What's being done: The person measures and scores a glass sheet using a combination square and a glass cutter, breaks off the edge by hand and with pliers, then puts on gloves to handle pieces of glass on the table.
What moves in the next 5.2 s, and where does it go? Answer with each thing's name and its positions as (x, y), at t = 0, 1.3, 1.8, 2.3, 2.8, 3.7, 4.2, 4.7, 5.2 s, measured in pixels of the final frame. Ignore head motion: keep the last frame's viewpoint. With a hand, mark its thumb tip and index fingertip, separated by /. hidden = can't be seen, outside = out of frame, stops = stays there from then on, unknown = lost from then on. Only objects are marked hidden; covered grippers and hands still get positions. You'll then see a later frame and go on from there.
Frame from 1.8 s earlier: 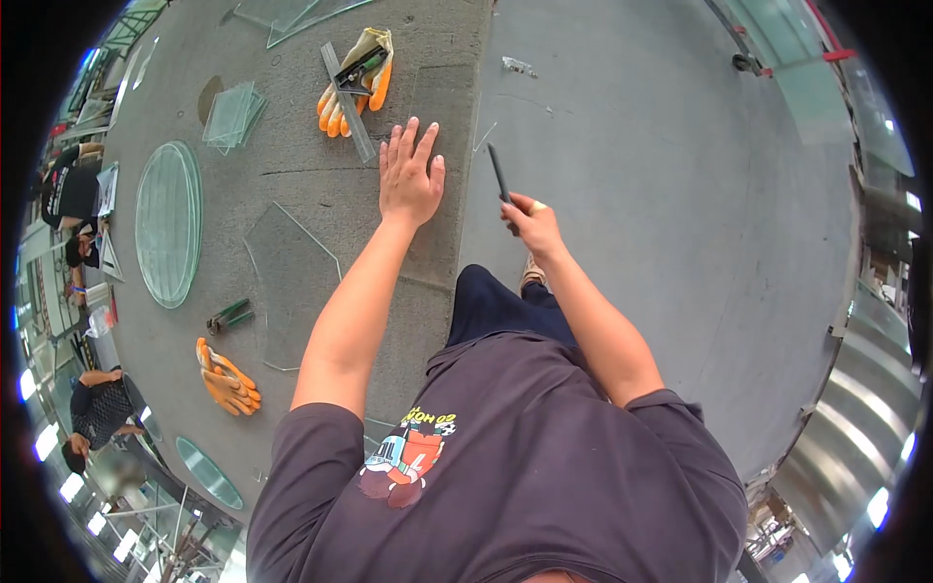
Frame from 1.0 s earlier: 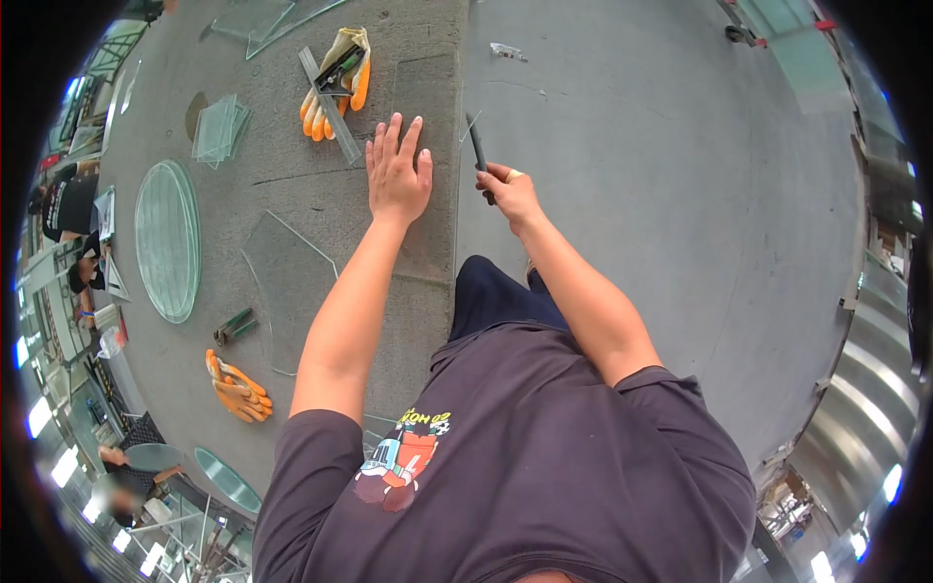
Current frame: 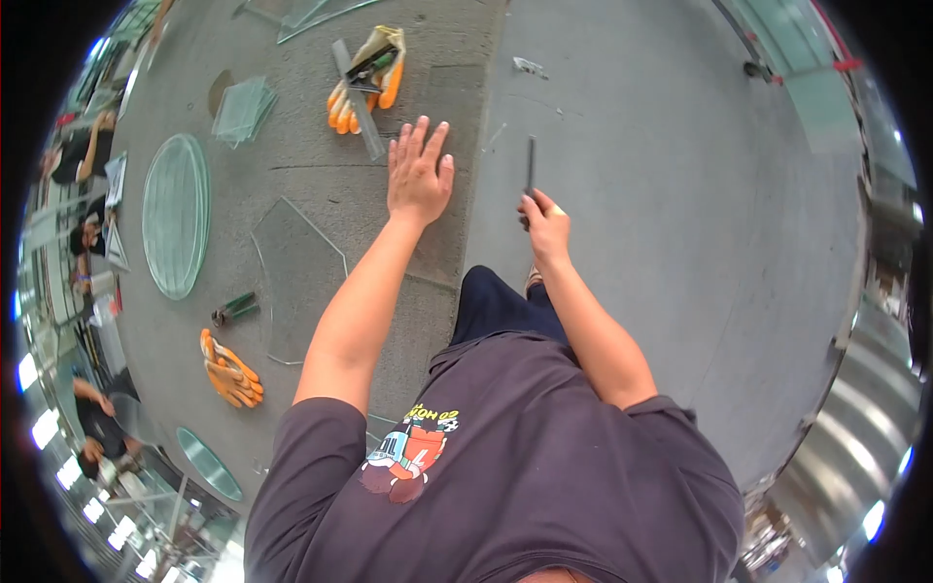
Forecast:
dark pen-style glass cutter: (529, 182) (317, 173) stops
orange and white work glove with a worn fingertip: (367, 82) (334, 16) (505, 137) (478, 141) (472, 140) (487, 132) (470, 132) (474, 133) (567, 156)
combination square: (359, 92) (336, 56) (348, 62) stops
right hand: (524, 197)/(526, 191) outside (554, 121)/(566, 115) (518, 97)/(498, 121) (507, 90)/(498, 123) (516, 104)/(495, 103) (510, 89)/(505, 121) (509, 99)/(503, 122) (594, 128)/(574, 135)

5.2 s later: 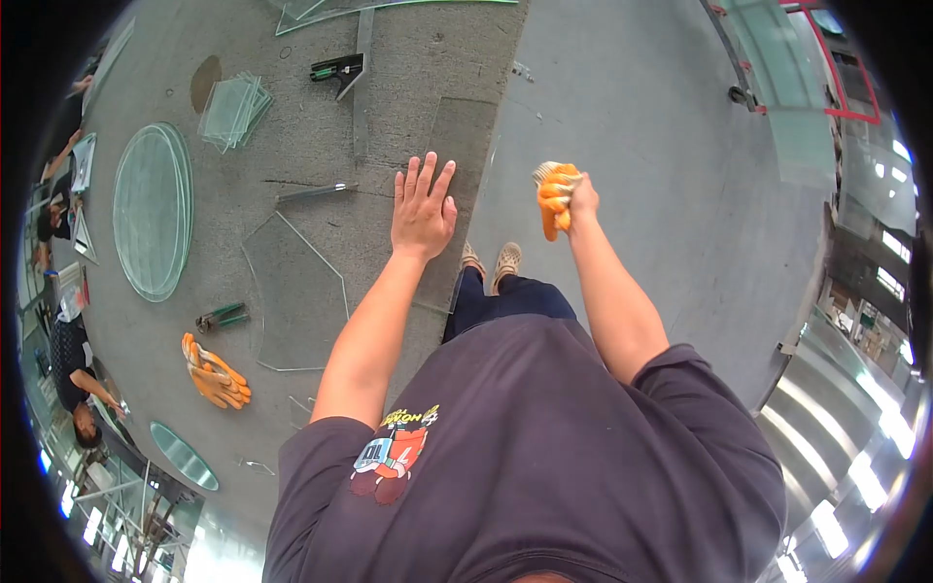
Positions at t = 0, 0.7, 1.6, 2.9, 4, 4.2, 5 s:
orange and white work glove with a worn fingertip: (555, 195) (338, 209) (281, 391) (288, 359) (432, 230) stops
green-handled pliers: (223, 316) (223, 316) (223, 316) (525, 268) (511, 198) stops
right hand: (584, 170)/(564, 172) (328, 152)/(329, 184) (265, 373)/(274, 354) (509, 275)/(497, 286) (528, 217)/(516, 205) (523, 212)/(508, 199) (512, 207)/(518, 200)

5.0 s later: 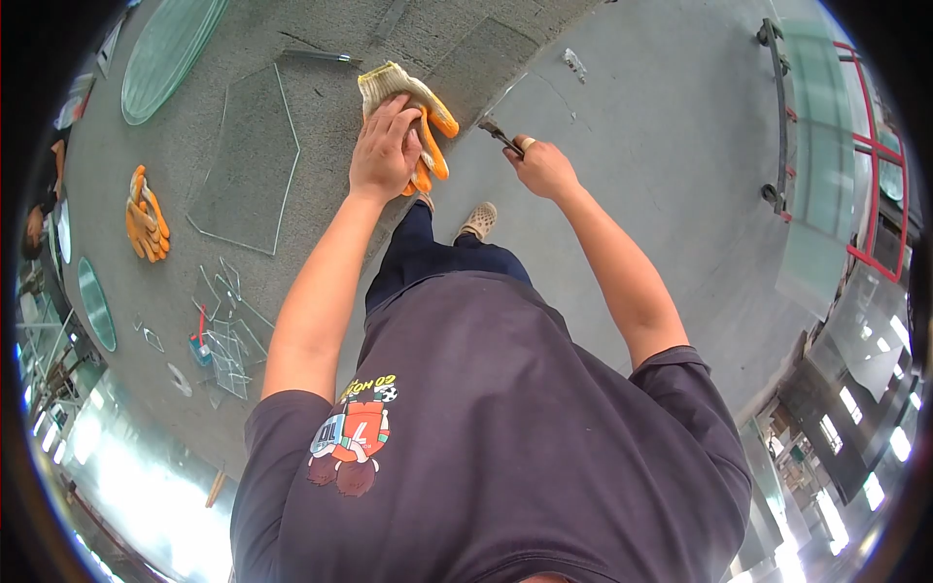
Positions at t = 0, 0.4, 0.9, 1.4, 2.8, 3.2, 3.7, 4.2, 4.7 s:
orange and white work glove with a worn fingertip: (410, 118) (409, 119) (410, 117) (416, 119) (374, 131) (376, 146) (383, 155) (336, 112) (347, 114)
long rectangular glass sheet: (445, 102) (445, 102) (445, 102) (447, 98) (395, 88) (421, 102) (417, 125) (414, 104) (430, 113)
green-handled pliers: (510, 144) (540, 152) (552, 206) (549, 209) (570, 259) (569, 283) (581, 265) (575, 259) (586, 144)
left hand: (413, 133)/(416, 110) (412, 135)/(415, 112) (414, 132)/(417, 110) (417, 133)/(416, 113) (359, 127)/(357, 117) (385, 176)/(386, 145) (395, 189)/(378, 164) (374, 154)/(344, 124) (391, 146)/(360, 118)
right hand: (508, 153)/(517, 153) (533, 157)/(539, 162) (542, 203)/(545, 207) (538, 208)/(525, 197) (564, 251)/(563, 260) (561, 277)/(562, 286) (572, 259)/(571, 264) (567, 252)/(570, 264) (574, 154)/(590, 153)

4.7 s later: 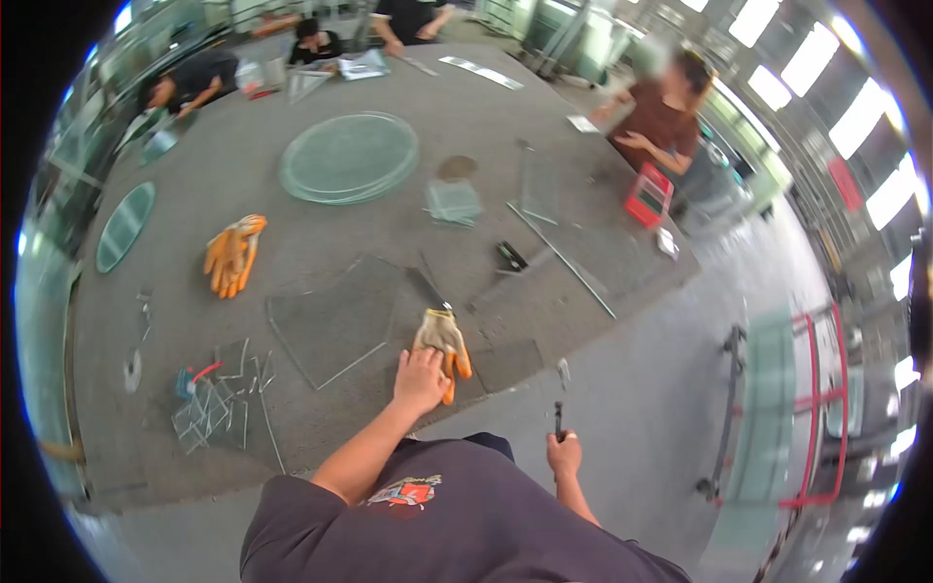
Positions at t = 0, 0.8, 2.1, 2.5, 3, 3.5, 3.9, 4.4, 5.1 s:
orange and white work glove with a worn fingertip: (443, 347) (438, 347) (364, 362) (367, 327) (309, 274) (326, 490) (407, 484) (401, 463) (338, 474)
long rectangular glass sheet: (474, 373) (481, 371) (390, 383) (386, 337) (319, 277) (319, 395) (383, 402) (381, 396) (300, 450)
green-handled pliers: (558, 430) (549, 293) stops
thin glass sliver: (504, 387) (504, 387) (507, 379) (520, 382) (533, 379) (411, 360) hidden hidden hidden
left hand: (448, 381)/(440, 352) (453, 377)/(438, 351) (369, 387)/(365, 385) (369, 352)/(366, 342) (307, 281)/(307, 287) (307, 494)/(303, 488) (404, 492)/(399, 493) (392, 466)/(398, 461) (334, 488)/(322, 476)
right hand: (549, 434)/(559, 437) (550, 367)/(550, 373) (541, 343)/(541, 348) (548, 354)/(547, 357) (552, 353)/(549, 354) (394, 315)/(398, 319) (384, 300)/(392, 287) (426, 357)/(429, 353) (428, 359)/(429, 353)

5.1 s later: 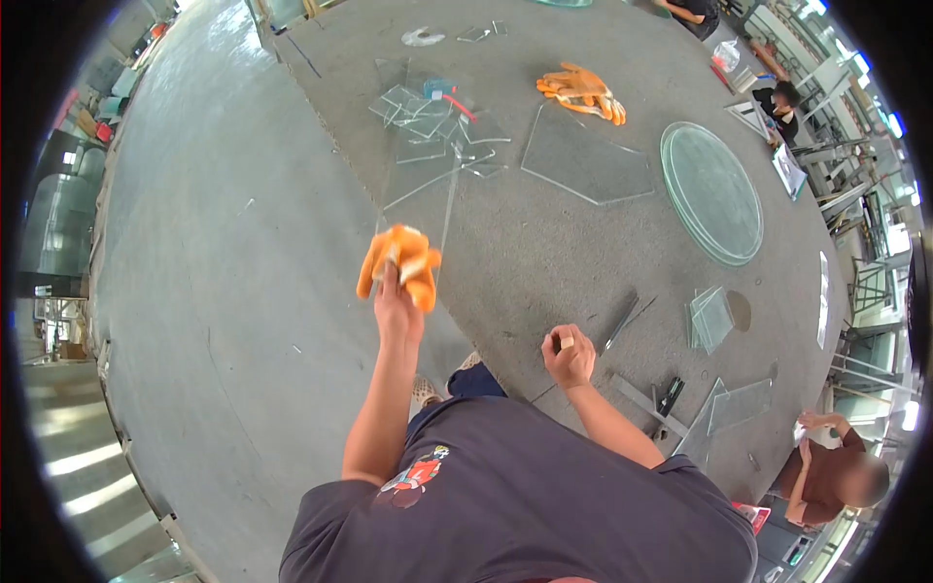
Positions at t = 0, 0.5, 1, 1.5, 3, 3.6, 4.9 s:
orange and white work glove with a worn fingertip: (401, 265) (413, 175) (449, 245) (622, 197) (628, 213) stops
long rectangular glass sheet: (417, 219) (427, 155) stops
left hand: (384, 263)/(394, 249) (414, 163)/(421, 160) (477, 245)/(487, 246) (637, 266)/(617, 251) (455, 294)/(463, 314) unknown
right hand: (550, 338)/(557, 337) (553, 334)/(560, 335) (557, 343)/(562, 343) (558, 343)/(562, 343) (681, 251)/(675, 240) unknown

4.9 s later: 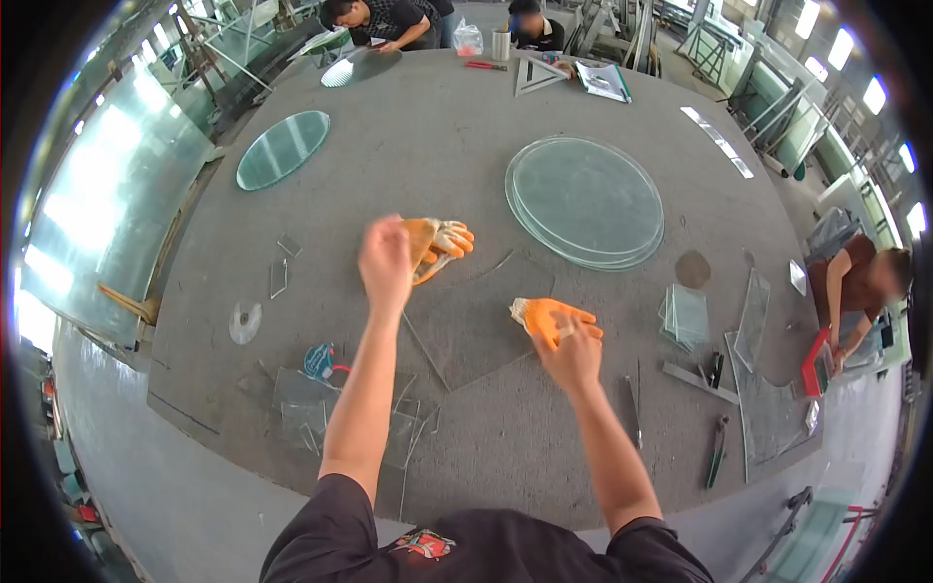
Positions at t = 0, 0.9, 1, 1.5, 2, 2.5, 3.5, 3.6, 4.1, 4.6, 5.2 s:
orange and white work glove with a worn fingertip: (555, 321) (574, 432) (580, 438) (574, 477) (587, 509) (616, 525) (666, 494) (673, 481) (705, 515) (703, 514) (695, 508)
orange and white work glove: (426, 245) (489, 421) (490, 462) (495, 476) stops
left hand: (404, 231)/(399, 220) (489, 384)/(504, 384) (489, 422)/(484, 409) (562, 528)/(568, 502) (589, 528)/(590, 514) (602, 545)/(597, 521) (666, 532)/(665, 516) (667, 523)/(643, 519) (681, 561)/(655, 566) (684, 577)/(659, 578) (672, 568)/(651, 566)
right hand: (541, 333)/(554, 322) (606, 449)/(602, 437) (599, 452)/(606, 442) (591, 510)/(633, 478) (599, 545)/(611, 524) (650, 543)/(648, 537) (657, 516)/(657, 505) (669, 504)/(674, 491) (754, 529)/(749, 513) (746, 510)/(727, 502) (734, 515)/(713, 492)

